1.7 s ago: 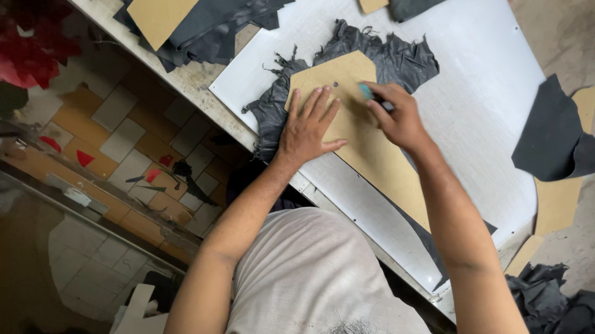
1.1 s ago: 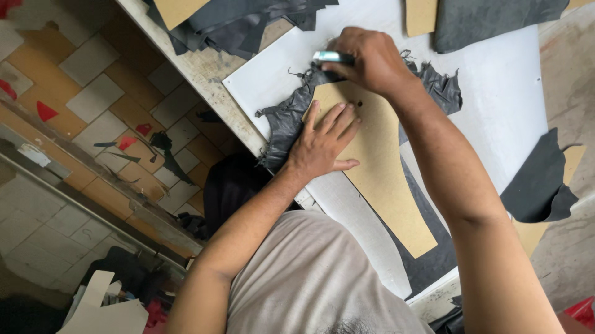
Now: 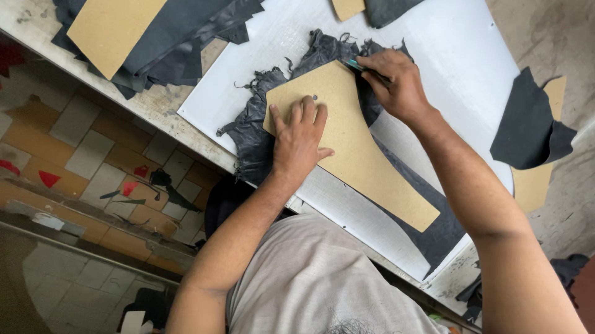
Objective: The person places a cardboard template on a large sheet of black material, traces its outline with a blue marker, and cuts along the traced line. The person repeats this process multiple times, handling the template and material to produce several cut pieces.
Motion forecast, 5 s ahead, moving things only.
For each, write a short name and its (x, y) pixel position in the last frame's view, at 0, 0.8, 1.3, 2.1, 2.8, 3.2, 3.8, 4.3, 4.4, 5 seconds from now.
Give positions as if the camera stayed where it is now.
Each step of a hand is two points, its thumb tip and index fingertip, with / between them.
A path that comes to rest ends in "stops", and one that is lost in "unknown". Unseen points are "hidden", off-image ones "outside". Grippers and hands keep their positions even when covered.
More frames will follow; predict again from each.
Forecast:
long tapered cardboard template: (346, 144) (350, 143) (358, 139) (390, 164) (387, 180) (391, 184) (386, 162) (403, 170) (401, 164) (380, 160)
teal utility knife: (361, 68) (374, 83) (426, 179) (505, 233) (478, 260) (465, 274) (477, 296) (359, 187) (369, 195) (413, 227)
left hand: (330, 155)/(321, 105) (339, 155)/(350, 81) (352, 156)/(364, 80) (365, 166)/(390, 107) (431, 260)/(460, 253) (427, 259)/(455, 249) (400, 217)/(415, 209) (329, 133)/(347, 125) (326, 122)/(346, 113) (336, 106)/(383, 114)
right hand: (368, 72)/(363, 60) (374, 92)/(375, 78) (426, 187)/(426, 177) (503, 236)/(505, 231) (436, 287)/(442, 277) (460, 271)/(463, 271) (473, 297)/(479, 292) (358, 196)/(360, 180) (348, 174)/(346, 152) (336, 171)/(333, 152)

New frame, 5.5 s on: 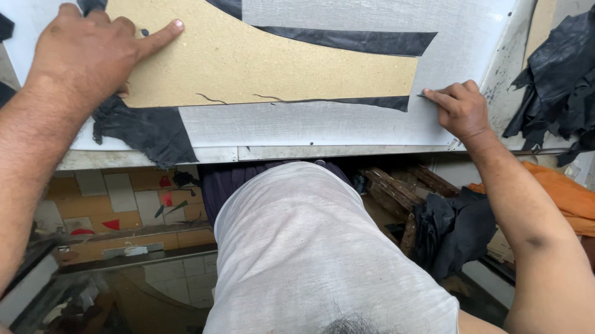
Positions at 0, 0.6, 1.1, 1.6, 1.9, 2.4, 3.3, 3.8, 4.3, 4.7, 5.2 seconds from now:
long tapered cardboard template: (246, 65) (277, 59) (303, 66) (280, 69) (285, 64) (285, 64) (294, 77) (298, 73) (293, 79) (305, 82) (329, 91)
teal utility knife: (426, 95) (293, 161) (198, 174) (82, 189) (219, 183) (305, 188) (487, 131) (500, 112) (447, 85) (501, 62) (541, 46)
small ragged black leather offcut: (149, 130) (149, 130) (149, 130) (178, 150) (184, 156) outside hidden hidden hidden hidden hidden
large ragged black leather offcut: (228, 6) (228, 6) (228, 6) (228, 6) (228, 6) outside hidden hidden hidden hidden hidden
left hand: (113, 62)/(178, 24) (136, 47)/(197, 27) (169, 48)/(211, 30) (142, 66)/(118, 6) (140, 150)/(133, 136) outside (287, 117)/(267, 48) (292, 112)/(276, 53) (291, 113)/(276, 59) (291, 114)/(274, 60) (291, 112)/(275, 65)
right hand: (439, 95)/(424, 90) (317, 145)/(306, 129) (142, 113)/(124, 90) (199, 154)/(192, 135) (251, 157)/(259, 140) (300, 154)/(307, 140) (441, 113)/(448, 103) (433, 90)/(444, 85) (367, 74)/(369, 47) (318, 53)/(304, 39) (473, 50)/(490, 28)

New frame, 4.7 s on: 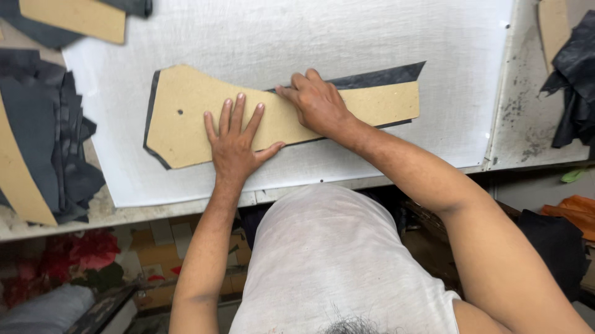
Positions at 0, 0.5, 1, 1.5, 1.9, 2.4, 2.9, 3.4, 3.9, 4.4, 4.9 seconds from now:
long tapered cardboard template: (270, 117) (284, 120) (296, 123) (296, 123) (296, 123) (296, 123) (276, 130) (181, 3) stops
teal utility knife: (391, 77) (453, 56) (480, 126) (477, 59) stops
long tapered black leather piece: (274, 90) (274, 90) (300, 91) (263, 81) (336, 96) (336, 96) (336, 96) (256, 99) (272, 97) (266, 104) (275, 98)
pointed black leather strip: (377, 77) (377, 77) (446, 158) hidden hidden hidden hidden hidden hidden hidden hidden
thin black leather sliver: hidden hidden (362, 76) (334, 74) (304, 95) (244, 195) (429, 150) stops
left hand: (286, 148)/(264, 108) (287, 147)/(266, 112) (296, 87)/(284, 78) (312, 85)/(306, 82) outside (251, 171)/(249, 143) (228, 136)/(209, 115) (198, 114)/(176, 90) (188, 127)/(171, 113) (176, 133)/(152, 122) (172, 128)/(137, 118)
right hand: (297, 96)/(284, 88) (441, 68)/(449, 47) (468, 135)/(466, 129) (364, 79)/(375, 47) (336, 125)/(339, 143) (414, 156)/(416, 130) (436, 117)/(436, 107) (378, 89)/(392, 86) (414, 74)/(428, 58) (204, 103)/(192, 61) (209, 183)/(187, 136)

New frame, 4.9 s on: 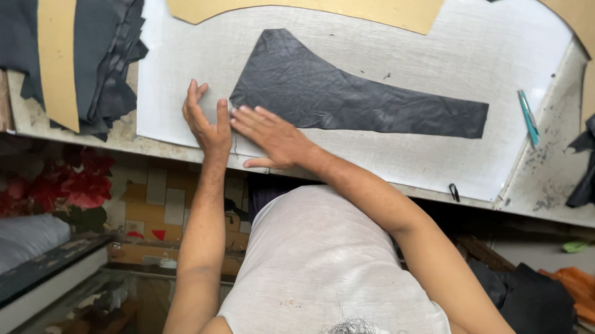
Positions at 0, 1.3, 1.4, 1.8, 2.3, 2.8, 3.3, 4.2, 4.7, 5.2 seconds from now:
long tapered cardboard template: (302, 4) (302, 4) (302, 4) (302, 4) outside outside outside hidden hidden hidden
teal utility knife: (529, 118) (529, 118) (529, 118) (529, 118) (529, 118) (529, 118) (558, 127) outside stops
long tapered black leather piece: (335, 99) (362, 98) (356, 99) (289, 65) outside outside outside hidden hidden hidden
left hand: (225, 100)/(197, 82) (265, 100)/(252, 99) (257, 99)/(245, 99) (141, 11)/outside outside outside (250, 34)/(204, 1) unknown
right hand: (247, 163)/(239, 113) (442, 127)/(471, 105) (401, 139)/(428, 106) (432, 71)/(423, 57) (376, 47)/(390, 17) (485, 116)/(496, 102) (543, 135)/(551, 127) (473, 189)/(508, 189) (399, 252)/(416, 245) (359, 270)/(361, 268)

